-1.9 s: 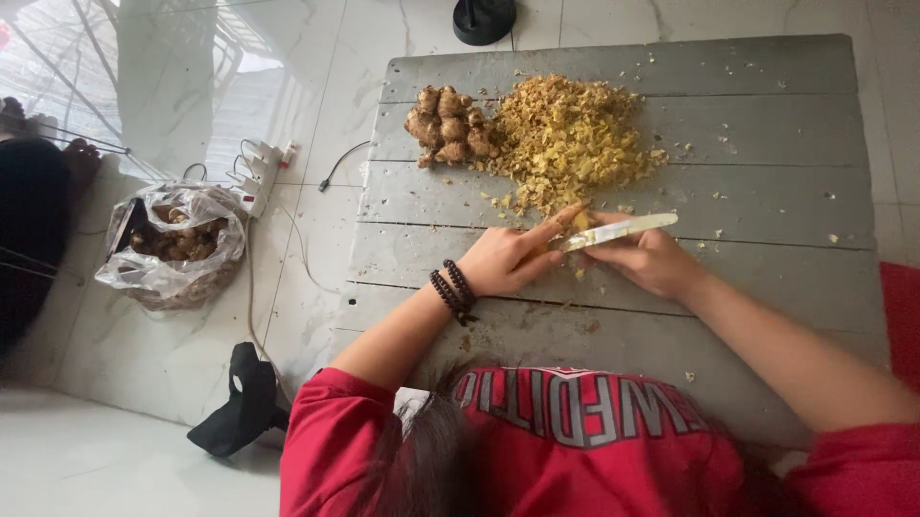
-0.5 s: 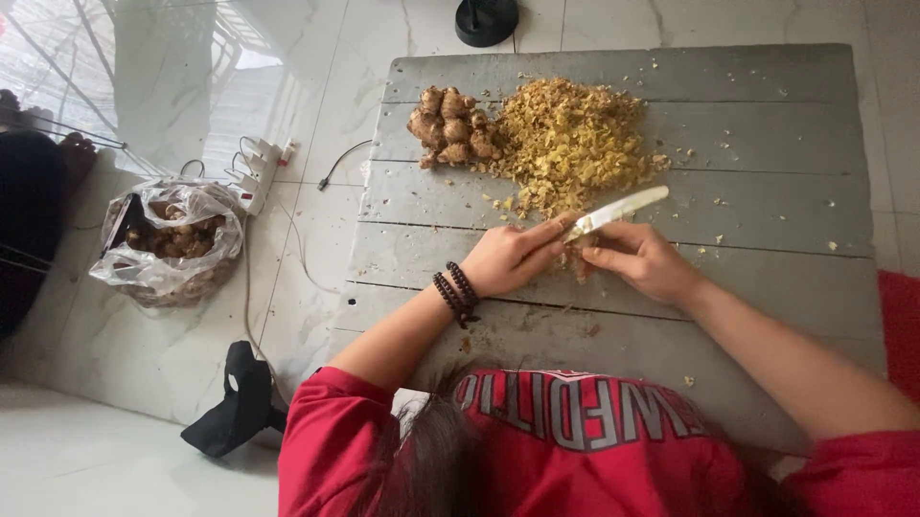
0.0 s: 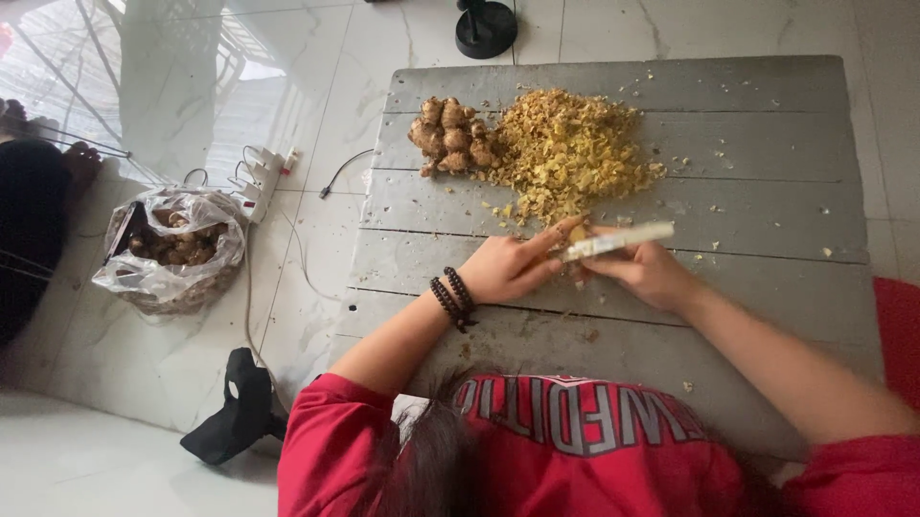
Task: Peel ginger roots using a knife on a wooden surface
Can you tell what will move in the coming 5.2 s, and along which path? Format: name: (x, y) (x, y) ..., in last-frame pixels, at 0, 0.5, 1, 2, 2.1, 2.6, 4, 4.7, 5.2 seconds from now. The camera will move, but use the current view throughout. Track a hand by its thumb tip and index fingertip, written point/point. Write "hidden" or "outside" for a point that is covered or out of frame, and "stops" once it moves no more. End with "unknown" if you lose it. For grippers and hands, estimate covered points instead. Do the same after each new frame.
small knife with pale blade: (604, 243) (603, 250) (603, 249) (603, 243) (603, 246) (606, 227) (605, 233) (599, 216) (599, 215)
right hand: (583, 266)/(572, 248) (581, 271)/(581, 243) (586, 270)/(579, 240) (589, 264)/(585, 232) (589, 266)/(587, 229) (587, 248)/(584, 231) (585, 263)/(582, 222) (582, 267)/(583, 236) (584, 264)/(584, 238)

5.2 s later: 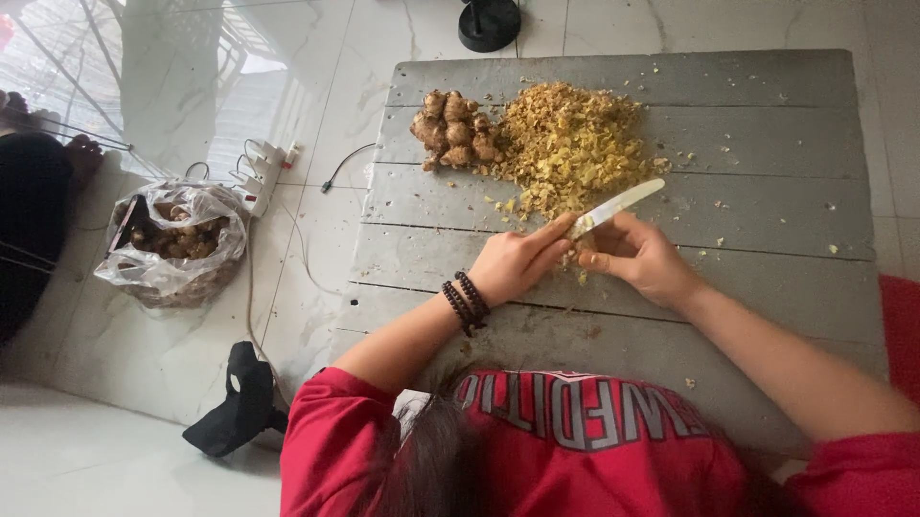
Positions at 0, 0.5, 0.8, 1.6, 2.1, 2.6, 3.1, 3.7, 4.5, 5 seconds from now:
small knife with pale blade: (599, 214) (604, 237) (603, 222) (605, 232) (601, 233) (605, 248) (601, 217) (620, 203) (613, 231) (614, 231)
small partly peeled ginger piece: (582, 246) (580, 239) (582, 244) (580, 237) (578, 235) (580, 242) (579, 238) (593, 235) stops
left hand: (563, 250)/(574, 214) (561, 262)/(577, 217) (563, 252)/(576, 217) (559, 257)/(574, 216) (558, 260)/(577, 217) (562, 268)/(579, 218) (558, 244)/(580, 217) (582, 236)/(594, 202) (569, 251)/(594, 198) (566, 250)/(586, 208)
right hand: (584, 264)/(585, 238) (583, 267)/(580, 229) (583, 264)/(581, 236) (585, 267)/(592, 224) (585, 268)/(596, 213) (581, 270)/(592, 203) (583, 265)/(592, 203) (585, 242)/(589, 219) (594, 261)/(596, 226) (583, 254)/(590, 228)

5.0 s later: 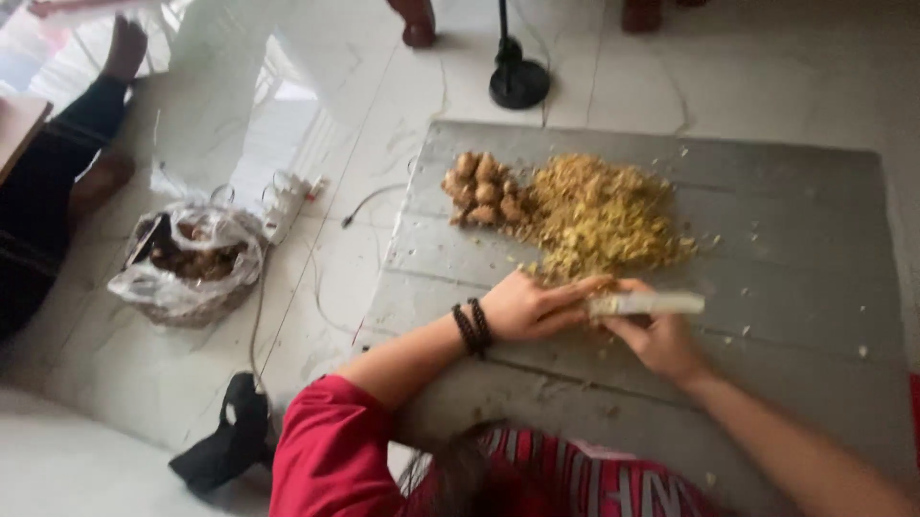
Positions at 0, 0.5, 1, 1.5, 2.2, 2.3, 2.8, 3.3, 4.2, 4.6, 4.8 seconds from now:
left hand: (579, 316)/(603, 277) (577, 321)/(602, 278) (577, 320)/(600, 284) (580, 336)/(600, 277) (580, 317)/(601, 283) (579, 313)/(602, 280) (577, 319)/(601, 282) (577, 329)/(598, 284) (581, 327)/(600, 276) (585, 322)/(601, 272) (589, 314)/(606, 270)
right hand: (594, 319)/(603, 293) (587, 322)/(602, 289) (591, 323)/(596, 306) (595, 329)/(601, 298) (592, 320)/(592, 297) (591, 319)/(591, 309) (592, 330)/(592, 308) (594, 331)/(596, 302) (598, 329)/(606, 299) (594, 320)/(602, 302) (594, 310)/(596, 308)

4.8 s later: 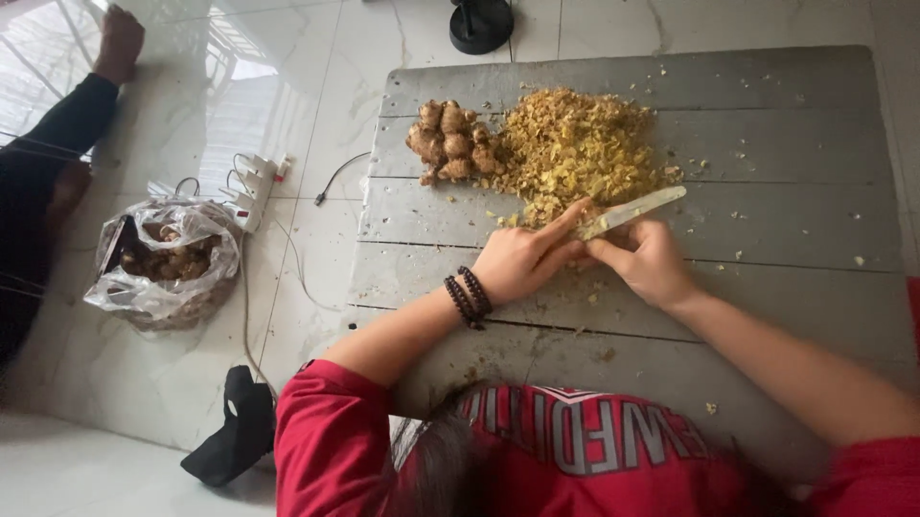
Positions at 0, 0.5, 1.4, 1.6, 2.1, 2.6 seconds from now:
small knife with pale blade: (615, 217) (620, 234) (613, 225) (614, 233) stops
right hand: (581, 246)/(583, 243) (583, 257)/(592, 232) (568, 264)/(577, 246) (562, 262)/(578, 252) (585, 254)/(584, 238) (594, 251)/(588, 228)

